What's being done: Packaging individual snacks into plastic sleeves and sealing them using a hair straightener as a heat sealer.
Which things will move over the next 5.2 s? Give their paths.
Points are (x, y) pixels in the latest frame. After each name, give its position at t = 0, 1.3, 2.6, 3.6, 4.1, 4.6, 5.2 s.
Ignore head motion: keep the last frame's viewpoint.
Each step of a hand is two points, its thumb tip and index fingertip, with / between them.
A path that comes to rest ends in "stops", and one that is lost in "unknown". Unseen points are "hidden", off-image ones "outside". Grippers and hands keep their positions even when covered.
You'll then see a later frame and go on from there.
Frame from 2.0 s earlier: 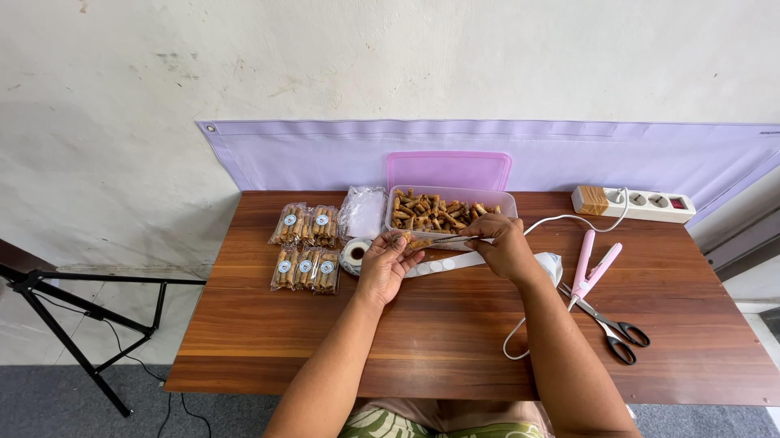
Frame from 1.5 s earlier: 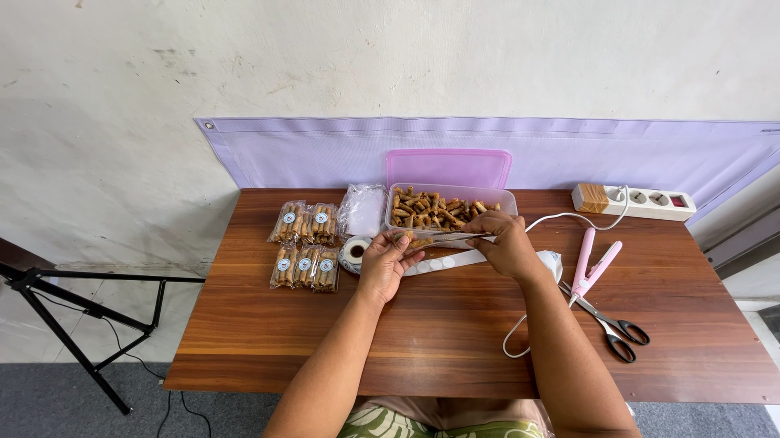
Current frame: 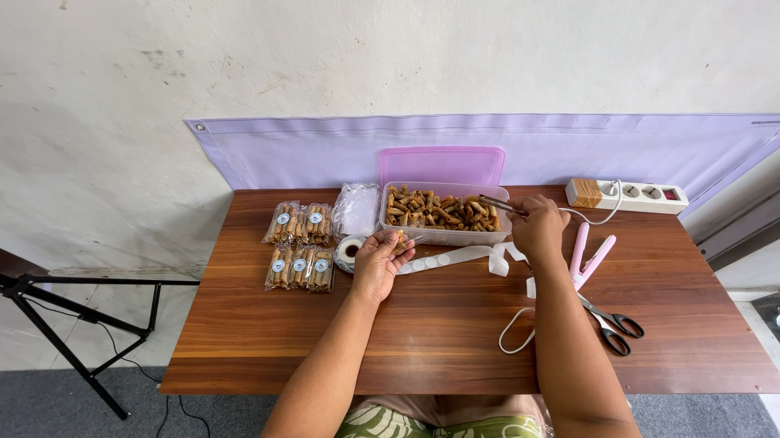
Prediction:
small metal tongs: (502, 206) (474, 207) (464, 213) (473, 218) (470, 216) (466, 208) (491, 216)
right hand: (510, 214)/(511, 205) (486, 216)/(483, 208) (470, 220)/(460, 216) (481, 222)/(470, 220) (476, 221)/(469, 217) (471, 212)/(466, 206) (491, 222)/(482, 215)

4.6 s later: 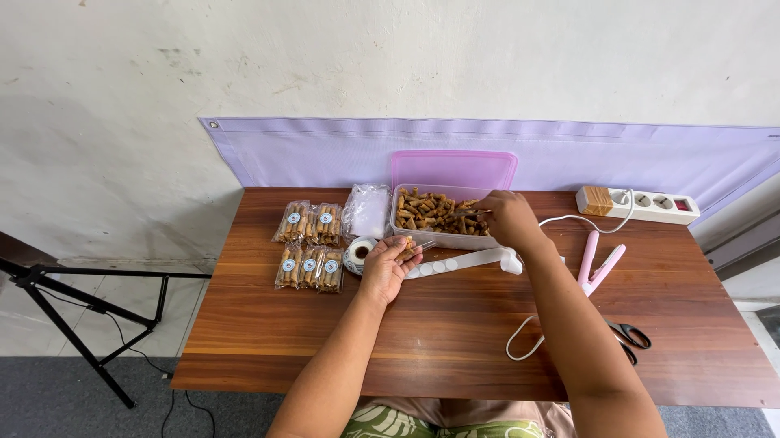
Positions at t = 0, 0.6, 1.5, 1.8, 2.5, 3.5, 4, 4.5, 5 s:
clear plastic snack sleeve: (409, 249) (412, 252) (403, 246) (401, 245) (394, 243) stops
small metal tongs: (478, 212) (503, 221) (459, 226) (472, 216) (439, 223) (426, 214) (460, 212) (432, 205) (460, 216)
left hand: (405, 238)/(403, 239) (408, 240)/(407, 241) (399, 236)/(397, 236) (396, 235)/(394, 235) (389, 235)/(389, 235) stops
right hand: (483, 216)/(478, 210) (503, 227)/(494, 220) (468, 232)/(463, 224) (484, 222)/(481, 213) (452, 225)/(449, 222) (433, 218)/(431, 221) (466, 213)/(463, 215) (445, 215)/(436, 217) (471, 221)/(465, 217)

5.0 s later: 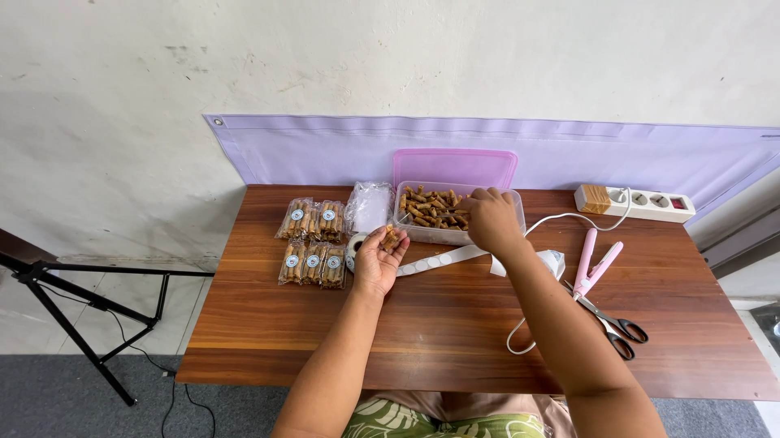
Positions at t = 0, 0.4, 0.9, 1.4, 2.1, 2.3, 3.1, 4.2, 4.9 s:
clear plastic snack sleeve: (391, 237) (391, 236) (392, 237) (394, 237) (402, 241) (402, 240) (413, 239) (406, 238) (407, 237)
small metal tongs: (459, 212) (444, 202) (475, 203) (452, 200) (468, 217) (459, 225) (450, 234) (457, 198) (451, 195)
left hand: (386, 228)/(387, 229) (385, 228)/(386, 229) (387, 228)/(388, 229) (389, 228)/(389, 229) (397, 230)/(397, 230) (398, 230)/(397, 230) (403, 231)/(400, 229) stops
right hand: (470, 216)/(465, 213) (451, 203)/(448, 206) (486, 212)/(480, 203) (461, 207)/(456, 201) (471, 226)/(471, 213) (467, 231)/(465, 218) (461, 238)/(457, 226) (464, 206)/(463, 197) (462, 204)/(458, 195)

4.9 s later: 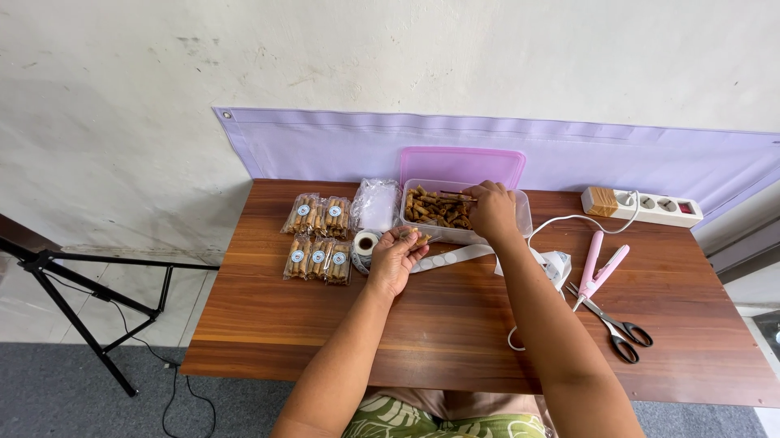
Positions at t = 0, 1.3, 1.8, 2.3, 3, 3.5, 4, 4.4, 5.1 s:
small metal tongs: (459, 196) (473, 209) (463, 227) (451, 232) (464, 207) (455, 201) (450, 199) (464, 204) (430, 210)
left hand: (416, 233)/(409, 229) (409, 228)/(405, 228) (413, 231)/(407, 230) (415, 232)/(410, 230) (410, 229)/(406, 228) (410, 228)/(405, 228) (410, 230)/(405, 229) (411, 229)/(406, 229) (394, 225)/(390, 226)
right hand: (470, 205)/(466, 196) (486, 221)/(483, 208) (479, 232)/(473, 222) (464, 236)/(458, 225) (474, 216)/(473, 204) (465, 207)/(465, 200) (459, 206)/(457, 197) (473, 216)/(470, 206) (444, 215)/(435, 208)

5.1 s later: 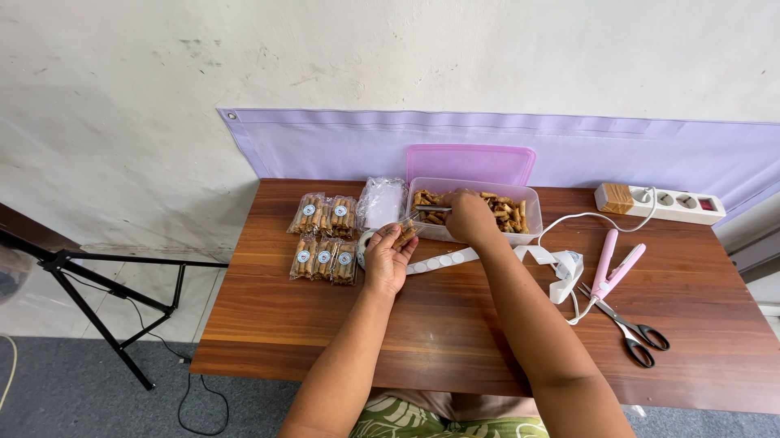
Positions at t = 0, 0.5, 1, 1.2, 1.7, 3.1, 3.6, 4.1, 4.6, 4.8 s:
small metal tongs: (435, 209) (455, 193) (457, 199) (457, 195) (453, 198) (447, 203) (459, 201) stops
right hand: (450, 214)/(440, 207) (471, 204)/(463, 194) (470, 210)/(464, 203) (469, 208)/(464, 198) (467, 208)/(459, 200) (452, 208)/(451, 199) (465, 208)/(461, 202) (459, 208)/(455, 199) (467, 209)/(464, 205) (463, 209)/(462, 204)

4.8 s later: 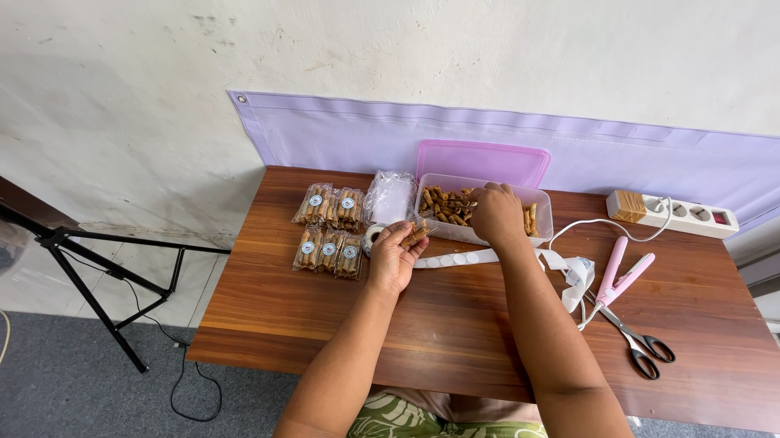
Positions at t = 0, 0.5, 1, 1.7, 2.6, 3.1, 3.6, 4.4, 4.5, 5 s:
clear plastic snack sleeve: (414, 235) (414, 235) (416, 237) (430, 240) (432, 237) (438, 236) (430, 232) (428, 220) (429, 223) (428, 228)
small metal tongs: (467, 202) (455, 206) (477, 207) (480, 235) (471, 229) (468, 233) (503, 217) (517, 218) (513, 216) (521, 216)
left hand: (410, 223)/(406, 223) (410, 224)/(406, 224) (412, 224)/(408, 225) (423, 228)/(417, 227) (424, 229)/(419, 226) (431, 233)/(422, 228) (424, 226)/(418, 225) (422, 228)/(417, 221) (425, 229)/(420, 221) (430, 234)/(418, 223)
right hand: (473, 208)/(472, 204) (468, 215)/(466, 210) (485, 216)/(483, 209) (495, 242)/(488, 234) (487, 236)/(483, 230) (479, 237)/(476, 232) (510, 223)/(512, 218) (526, 228)/(529, 223) (521, 226)/(524, 221) (522, 225)/(531, 216)

